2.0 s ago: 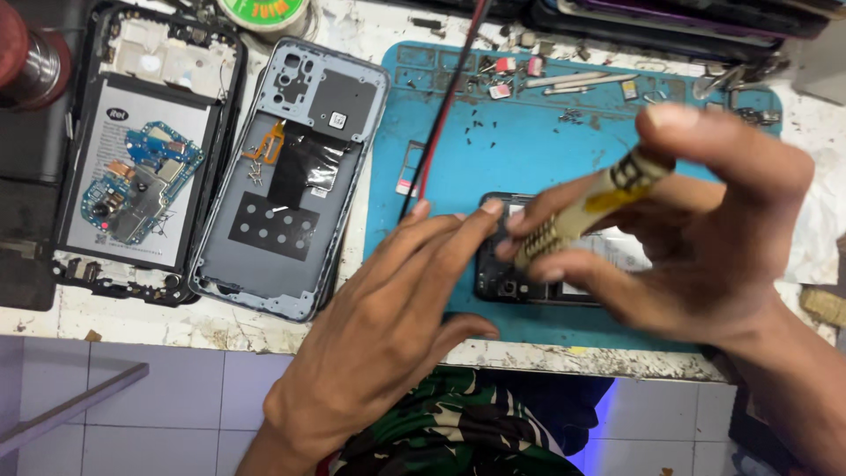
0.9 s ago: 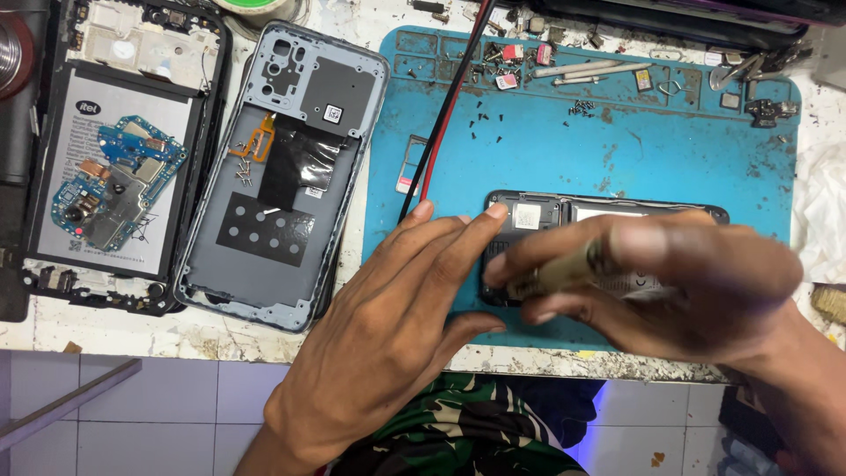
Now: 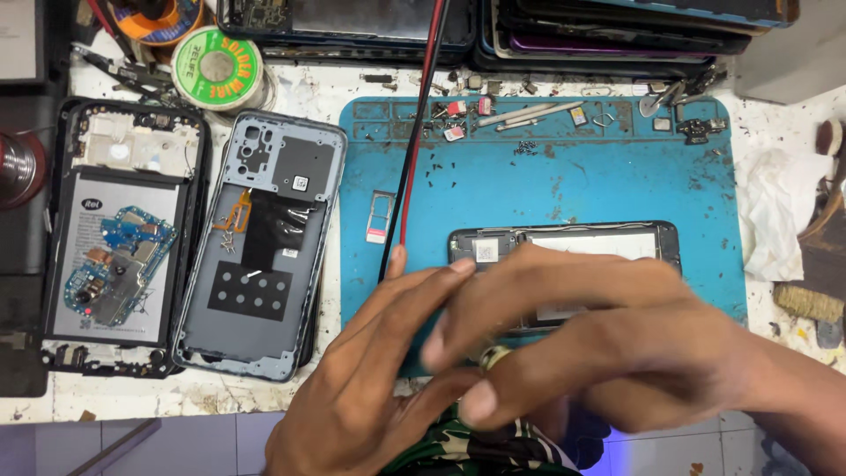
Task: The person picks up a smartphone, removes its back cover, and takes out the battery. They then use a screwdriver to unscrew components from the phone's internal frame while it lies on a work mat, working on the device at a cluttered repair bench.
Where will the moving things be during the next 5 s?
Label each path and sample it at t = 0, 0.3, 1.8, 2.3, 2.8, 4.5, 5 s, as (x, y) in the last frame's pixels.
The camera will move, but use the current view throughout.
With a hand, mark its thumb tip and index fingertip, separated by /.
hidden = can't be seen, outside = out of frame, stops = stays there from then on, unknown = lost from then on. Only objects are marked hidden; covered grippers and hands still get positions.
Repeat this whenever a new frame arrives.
cream and yellow precision screwdriver: (494, 358) (484, 343) (544, 377) (524, 363) (534, 344) (818, 310) (740, 227)
left hand: (475, 380)/(450, 263) (471, 370)/(447, 257) (483, 350)/(477, 230) (475, 351)/(473, 230) (479, 352)/(473, 230) (432, 168)/(446, 112) (410, 177)/(419, 120)
right hand: (525, 396)/(499, 406) (509, 389)/(500, 378) (548, 445)/(542, 423) (530, 401)/(521, 387) (542, 385)/(536, 365) unknown

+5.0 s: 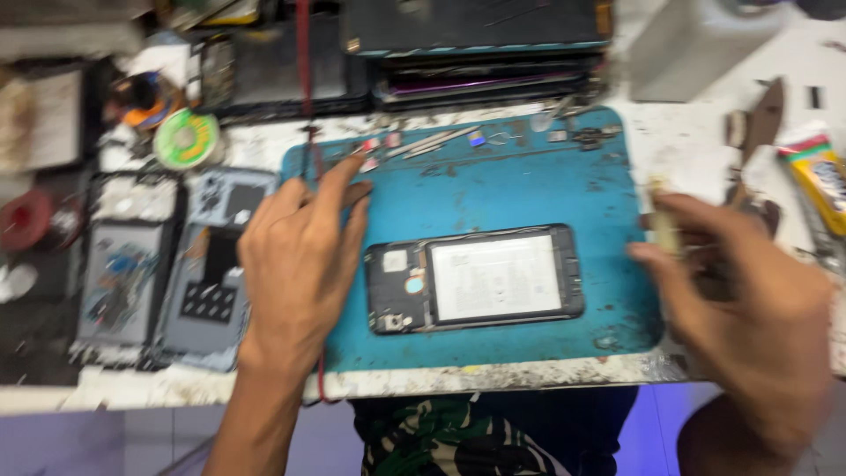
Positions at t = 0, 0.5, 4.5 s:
cream and yellow precision screwdriver: (665, 227) (649, 244) (649, 244)
left hand: (361, 207)/(356, 160) (330, 232)/(308, 173) (363, 243)/(352, 229)
right hand: (646, 255)/(676, 202) outside unknown

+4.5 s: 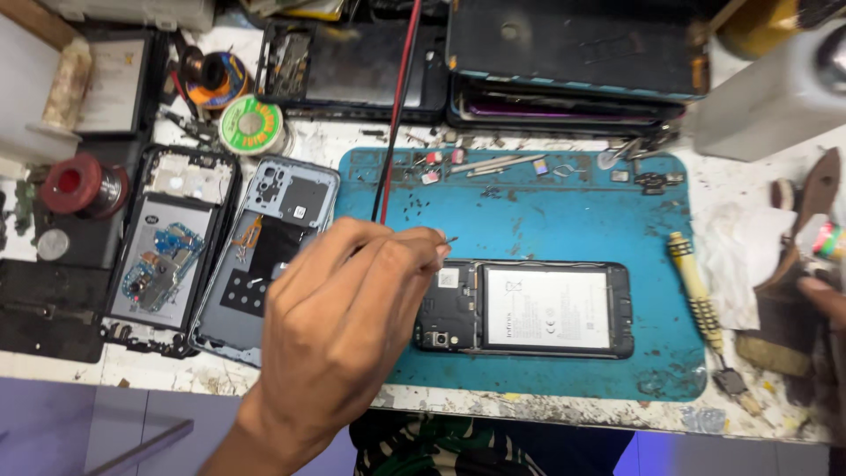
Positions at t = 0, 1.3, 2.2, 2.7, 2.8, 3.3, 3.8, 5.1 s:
cream and yellow precision screwdriver: (695, 291) (720, 283) (487, 227) (444, 207) (444, 206) (420, 240) (435, 252) (393, 223)
left hand: (430, 259)/(428, 244) (475, 354)/(471, 259) (469, 376)/(471, 318) (476, 383)/(473, 326) (477, 387)/(474, 329) (475, 382)/(473, 324) stops

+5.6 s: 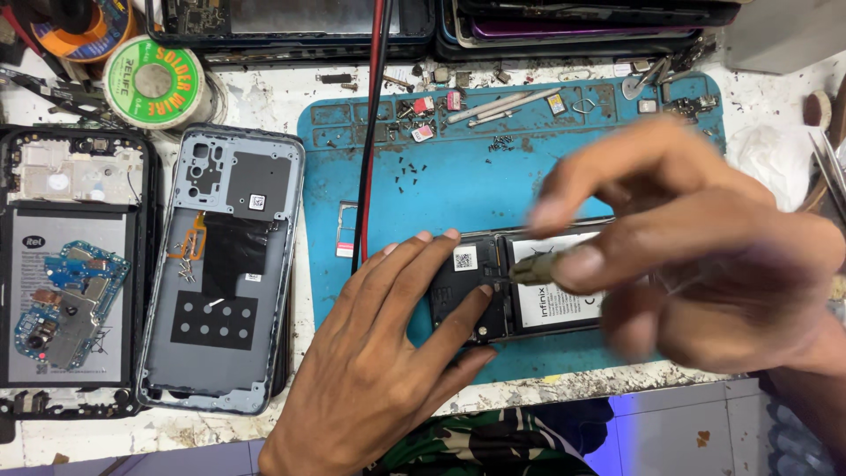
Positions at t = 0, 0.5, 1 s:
cream and yellow precision screwdriver: (545, 268) (578, 249) (564, 262)
right hand: (638, 260)/(604, 250) (610, 246)/(598, 226) (597, 255)/(596, 221)

